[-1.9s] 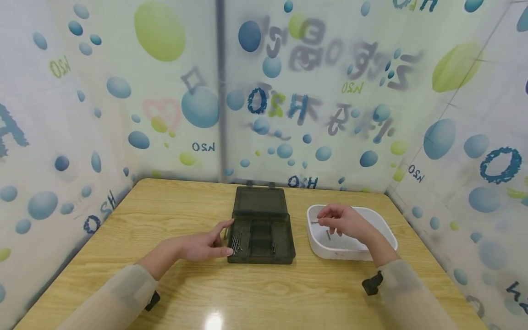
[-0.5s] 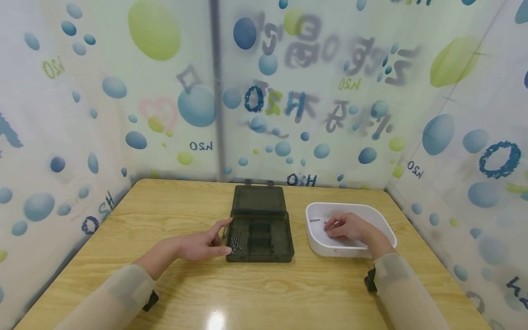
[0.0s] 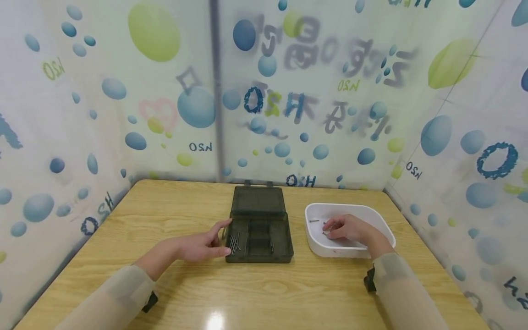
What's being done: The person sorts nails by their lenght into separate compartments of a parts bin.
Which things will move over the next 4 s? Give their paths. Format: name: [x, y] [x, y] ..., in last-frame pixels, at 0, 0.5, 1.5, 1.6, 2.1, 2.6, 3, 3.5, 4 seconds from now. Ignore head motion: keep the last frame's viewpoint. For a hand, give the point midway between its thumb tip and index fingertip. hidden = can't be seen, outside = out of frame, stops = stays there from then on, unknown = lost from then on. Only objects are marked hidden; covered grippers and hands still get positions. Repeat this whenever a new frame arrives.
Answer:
metal nail: [326, 234] [326, 233] [312, 217] [309, 216] [293, 218] [282, 227] [281, 235] [279, 245] [279, 245]
right hand: [322, 235] [322, 234] [307, 217] [303, 216] [287, 220] [278, 226] [275, 231] [295, 219] [324, 219]

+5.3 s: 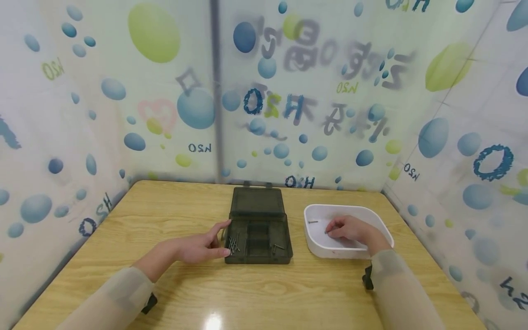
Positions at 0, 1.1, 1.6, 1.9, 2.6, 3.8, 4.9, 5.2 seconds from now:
metal nail: [328, 231] [329, 229] [323, 218] [312, 216] [287, 223] [275, 247] stops
right hand: [325, 236] [324, 232] [316, 218] [305, 215] [283, 223] [302, 216] [309, 228] [310, 230]

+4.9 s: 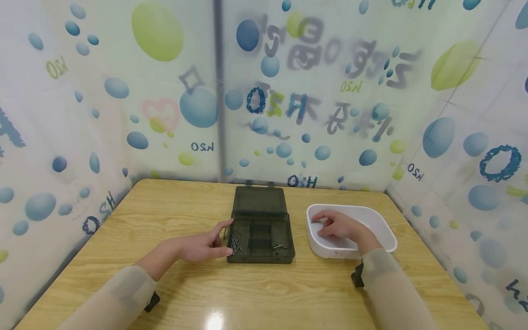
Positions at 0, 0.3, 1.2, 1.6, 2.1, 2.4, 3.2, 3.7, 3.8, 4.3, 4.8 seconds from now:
metal nail: [316, 221] [316, 222] [316, 223] [316, 224] [319, 231] [321, 221] [300, 215] [288, 221] [287, 221] [273, 232] hidden
right hand: [312, 228] [312, 230] [317, 229] [314, 229] [317, 233] [317, 224] [294, 215] [282, 222] [281, 223] [282, 222] [288, 222]

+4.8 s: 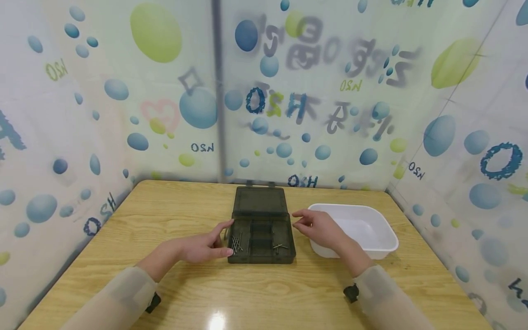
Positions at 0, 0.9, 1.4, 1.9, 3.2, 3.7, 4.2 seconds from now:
right hand: [289, 221] [282, 207] [282, 202] [282, 208] [285, 193] [288, 205] [290, 228]

